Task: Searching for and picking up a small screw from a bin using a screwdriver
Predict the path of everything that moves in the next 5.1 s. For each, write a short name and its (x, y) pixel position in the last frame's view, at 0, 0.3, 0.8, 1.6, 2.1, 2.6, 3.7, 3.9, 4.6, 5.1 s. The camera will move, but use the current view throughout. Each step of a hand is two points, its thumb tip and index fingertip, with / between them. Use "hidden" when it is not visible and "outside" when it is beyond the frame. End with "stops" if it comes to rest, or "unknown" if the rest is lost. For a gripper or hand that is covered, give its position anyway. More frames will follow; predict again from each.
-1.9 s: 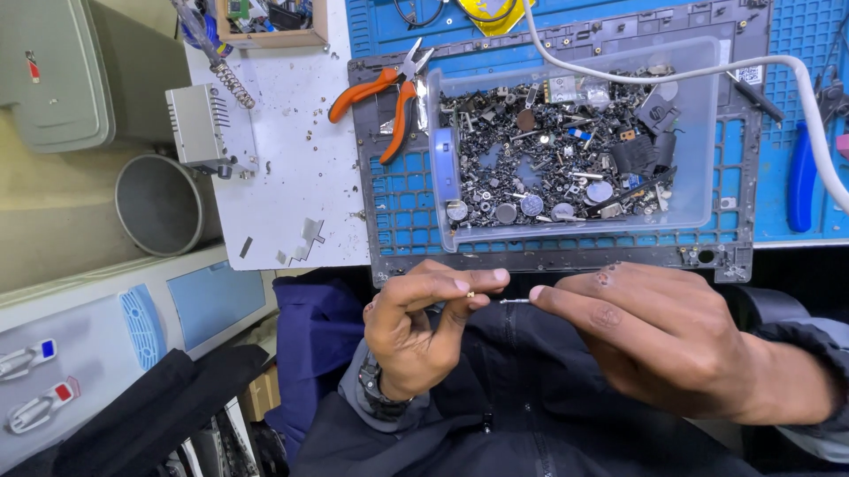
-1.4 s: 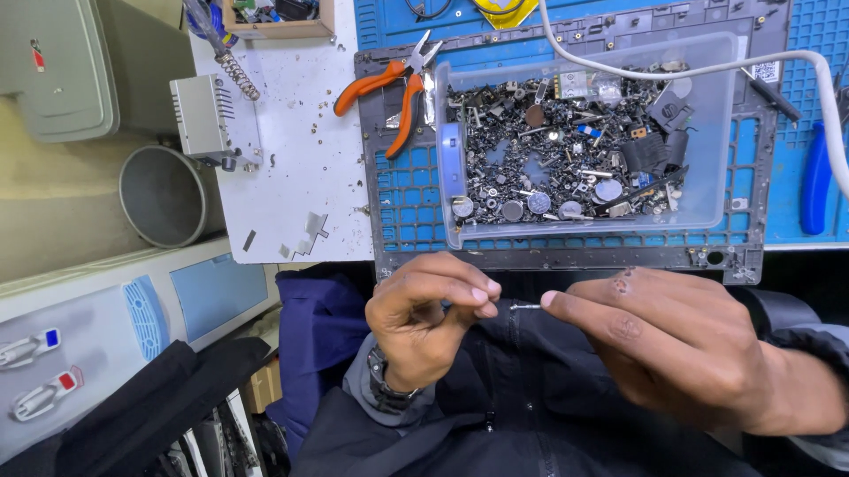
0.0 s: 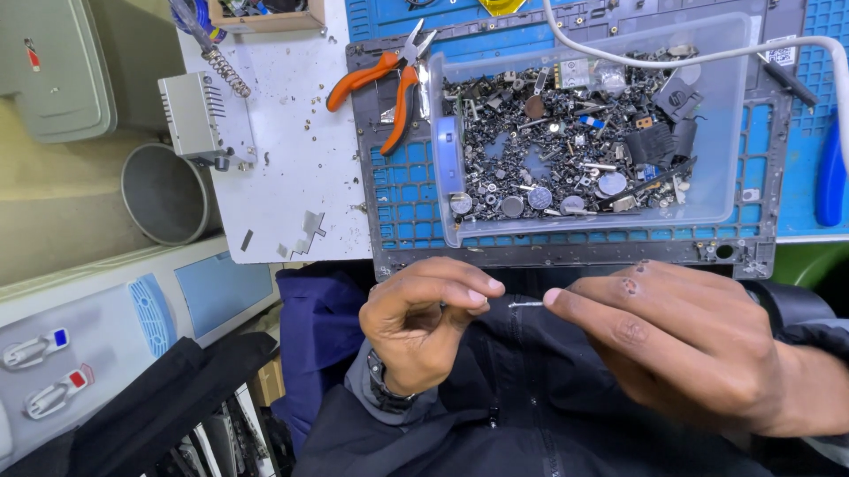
precision screwdriver with black and orange handle: (535, 303) (532, 305) (531, 307) (533, 306) (537, 309) (534, 309) (541, 297) (540, 297) (539, 293) (551, 263)
tiny brass threaded insert: hidden hidden hidden hidden (453, 328) (470, 302) (498, 299) (498, 299) (499, 297) (473, 278)
left hand: (483, 295)/(478, 302) (484, 303)/(474, 307) (486, 299)/(474, 298) (476, 326)/(450, 312) (463, 341)/(450, 316) (482, 313)/(458, 304) (499, 302)/(471, 290) (497, 303)/(467, 291) (501, 302)/(469, 294) (475, 283)/(447, 283)
right hand: (587, 326)/(557, 300) (583, 327)/(551, 298) (585, 331)/(552, 301) (581, 330)/(549, 309) (586, 337)/(550, 310) (590, 336)/(556, 309) (600, 341)/(566, 303) (602, 342)/(566, 302) (598, 338)/(564, 300) (591, 278)/(573, 269)

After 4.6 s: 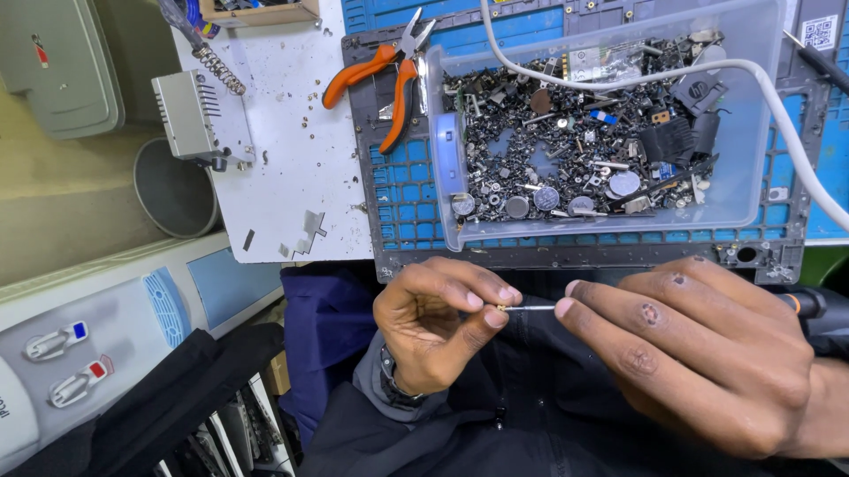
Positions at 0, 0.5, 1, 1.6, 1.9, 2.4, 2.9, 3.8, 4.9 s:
precision screwdriver with black and orange handle: (543, 307) (557, 275) (586, 148) (738, 168) (745, 165) (681, 147) (667, 148) (643, 150) (629, 386)
tiny brass threaded insert: (501, 307) (474, 288) hidden hidden hidden hidden hidden hidden hidden
left hand: (503, 312)/(469, 305) (476, 292)/(446, 293) (471, 267)/(457, 275) (451, 272)/(455, 278) (448, 271)/(458, 279) (448, 267)/(462, 281) (442, 265)/(457, 278) (440, 261)/(457, 275) (510, 336)/(503, 329)
right hand: (606, 359)/(570, 315) (600, 293)/(580, 282) (606, 177)/(588, 158) (571, 204)/(540, 172) (568, 209)/(557, 182) (545, 171)/(528, 162) (543, 144)/(530, 151) (536, 150)/(524, 164) (561, 327)/(562, 324)

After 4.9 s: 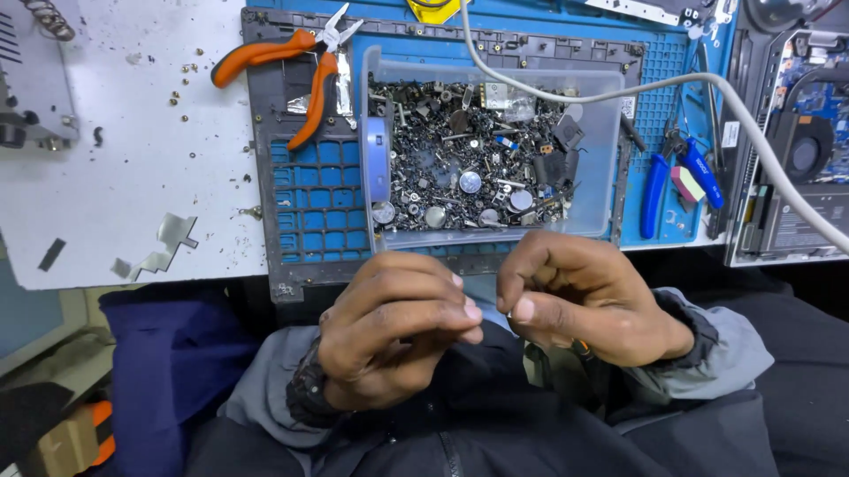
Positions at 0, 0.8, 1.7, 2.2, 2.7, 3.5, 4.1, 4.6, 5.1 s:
precision screwdriver with black and orange handle: (580, 347) (573, 305) (503, 309) (521, 294) (496, 237) (468, 173) (510, 168) (500, 169) (493, 167)
small screw: (509, 315) (506, 309) (467, 316) hidden hidden hidden hidden hidden hidden
left hand: (470, 321)/(469, 312) (508, 318)/(501, 312) (456, 310)/(451, 308) (449, 220)/(436, 218) (430, 265)/(429, 265) (413, 243)/(423, 246) (401, 239)/(423, 242) (414, 239)/(430, 240) (423, 234)/(430, 240)
right hand: (519, 304)/(510, 304) (513, 319)/(510, 298) (529, 316)/(515, 298) (538, 293)/(532, 280) (527, 209)/(496, 183) (484, 193)/(430, 169) (487, 173)/(460, 160) (471, 180)/(453, 161) (465, 173)/(442, 155)

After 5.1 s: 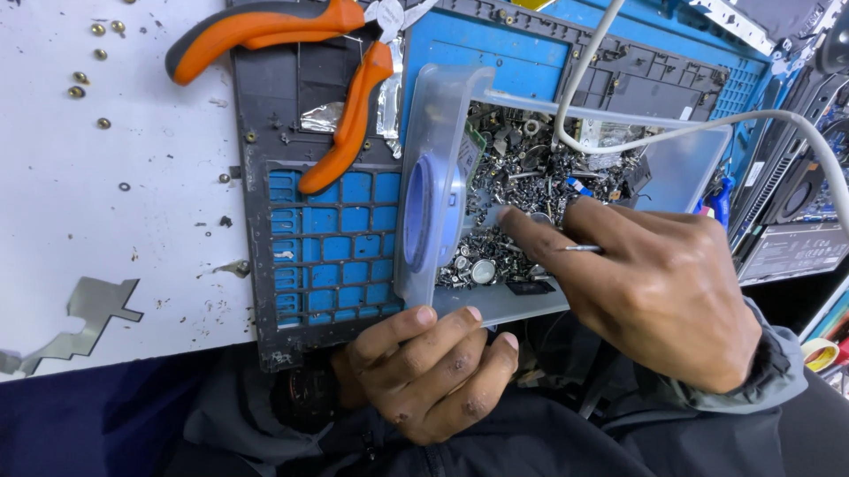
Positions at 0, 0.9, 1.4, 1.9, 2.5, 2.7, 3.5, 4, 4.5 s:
precision screwdriver with black and orange handle: (586, 248) (565, 248) (523, 228) (773, 470) outside outside (684, 450) (611, 433) (616, 441)
small screw: hidden hidden hidden hidden outside outside outside (582, 449) (580, 438)
left hand: (510, 348)/(509, 344) (509, 350)/(512, 344) (510, 358)/(513, 344) (500, 416)/(542, 415) outside outside outside/(596, 474) (582, 450)/(568, 444) (577, 433)/(565, 432)
right hand: (542, 242)/(513, 213) (515, 240)/(502, 227) (479, 219)/(513, 244) (618, 419)/(619, 393) (643, 471)/(672, 455) (643, 460)/(673, 446) outside/(645, 394) (640, 430)/(637, 416) (637, 447)/(635, 433)

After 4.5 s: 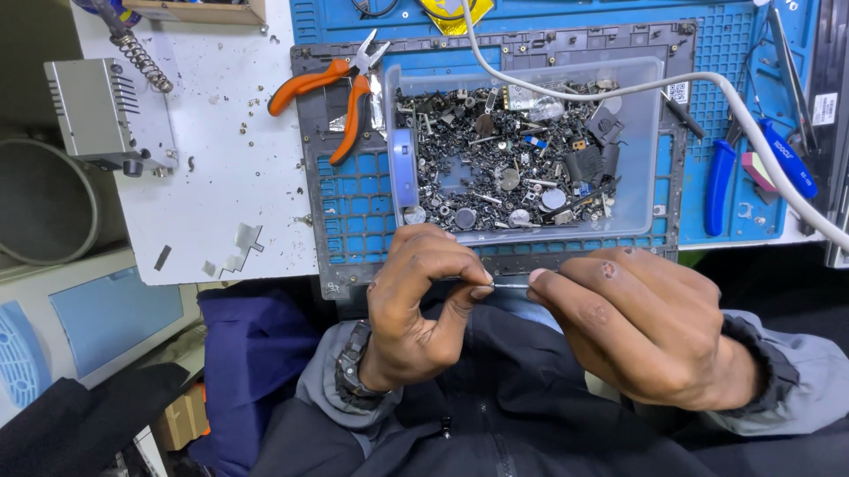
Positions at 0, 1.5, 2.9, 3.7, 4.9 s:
left hand: (485, 277)/(480, 280) (470, 267)/(475, 280) (470, 279)/(462, 282) (472, 280)/(457, 284) (451, 274)/(445, 274)

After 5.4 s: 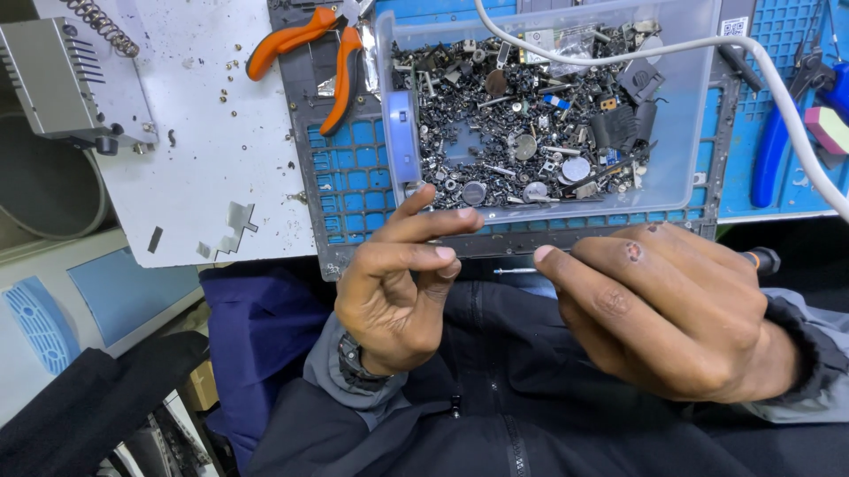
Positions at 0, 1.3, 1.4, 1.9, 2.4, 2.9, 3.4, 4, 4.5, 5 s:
left hand: (450, 255)/(435, 261) (466, 269)/(448, 272) (467, 265)/(445, 275) (463, 291)/(421, 276) (469, 276)/(440, 280) (459, 266)/(451, 278) (462, 264)/(451, 275) (455, 247)/(461, 267) (469, 249)/(466, 264) (475, 249)/(470, 263)
right hand: (564, 279)/(546, 258) (555, 277)/(539, 258) (555, 278)/(540, 260) (551, 276)/(536, 258) (559, 275)/(541, 256) (564, 280)/(544, 255) (562, 280)/(549, 256) (554, 271)/(540, 255) (559, 286)/(567, 261) (554, 278)/(564, 258)

